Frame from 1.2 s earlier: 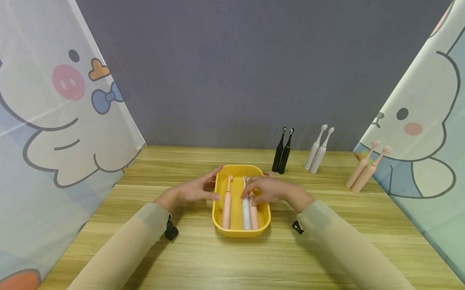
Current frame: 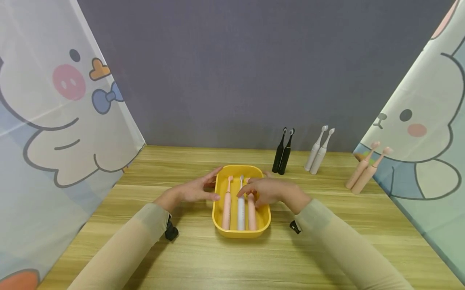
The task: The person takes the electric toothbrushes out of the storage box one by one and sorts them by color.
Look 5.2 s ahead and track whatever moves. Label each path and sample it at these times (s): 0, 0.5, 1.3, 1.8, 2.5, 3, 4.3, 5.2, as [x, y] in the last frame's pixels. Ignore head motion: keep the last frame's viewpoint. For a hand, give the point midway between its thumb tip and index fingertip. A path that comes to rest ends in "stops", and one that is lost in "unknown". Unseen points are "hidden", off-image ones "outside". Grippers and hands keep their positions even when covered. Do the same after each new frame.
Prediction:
pink electric toothbrush: [251, 205] [241, 204] [241, 203] [241, 203] [241, 201] [242, 195] [245, 179] [247, 180]
right hand: [247, 206] [238, 205] [240, 198] [237, 195] [235, 191] [236, 183] [245, 173] [246, 176]

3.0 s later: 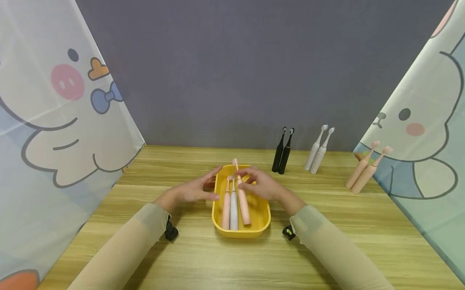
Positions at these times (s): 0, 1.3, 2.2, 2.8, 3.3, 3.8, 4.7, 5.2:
pink electric toothbrush: [242, 195] [244, 179] [247, 180] [247, 181] [246, 181] [248, 182] [247, 180] [260, 164]
right hand: [236, 182] [244, 173] [246, 176] [245, 181] [244, 182] [243, 183] [246, 184] [258, 167]

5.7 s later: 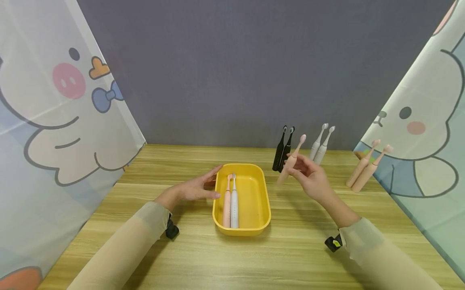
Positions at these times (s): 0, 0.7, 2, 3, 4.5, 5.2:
pink electric toothbrush: [291, 162] [331, 177] [382, 176] [378, 174] stops
right hand: [290, 164] [331, 180] [392, 177] [386, 176] [371, 185] [322, 181]

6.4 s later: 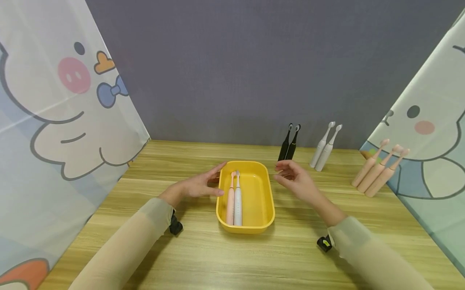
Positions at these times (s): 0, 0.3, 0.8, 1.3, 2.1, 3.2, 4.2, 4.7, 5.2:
white electric toothbrush: [238, 199] [238, 199] [238, 199] [238, 199] [239, 200] [239, 199] [239, 194] [240, 186] [241, 181]
right hand: [276, 173] [265, 173] [249, 170] [239, 175] [233, 189] [235, 192] [234, 183] [238, 175] [237, 171]

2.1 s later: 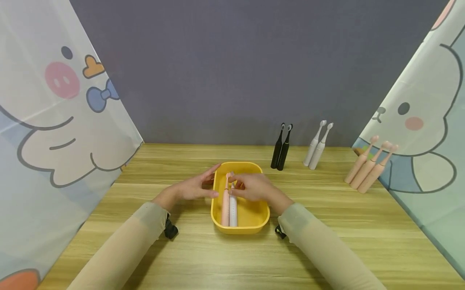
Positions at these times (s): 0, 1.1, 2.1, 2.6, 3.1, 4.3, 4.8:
white electric toothbrush: [233, 201] [234, 200] [233, 195] [234, 187] [234, 182] [239, 173] [239, 172]
right hand: [228, 190] [229, 193] [228, 184] [232, 176] [231, 172] [236, 168] [239, 170]

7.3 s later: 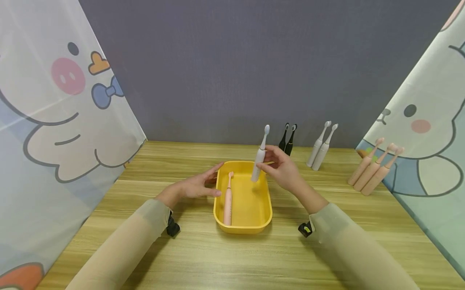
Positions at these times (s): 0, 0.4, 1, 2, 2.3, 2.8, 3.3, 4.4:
white electric toothbrush: [260, 155] [281, 152] [311, 159] [335, 155] [333, 153] stops
right hand: [259, 159] [281, 155] [313, 162] [339, 155] [338, 153] [336, 153] [336, 153] [340, 159]

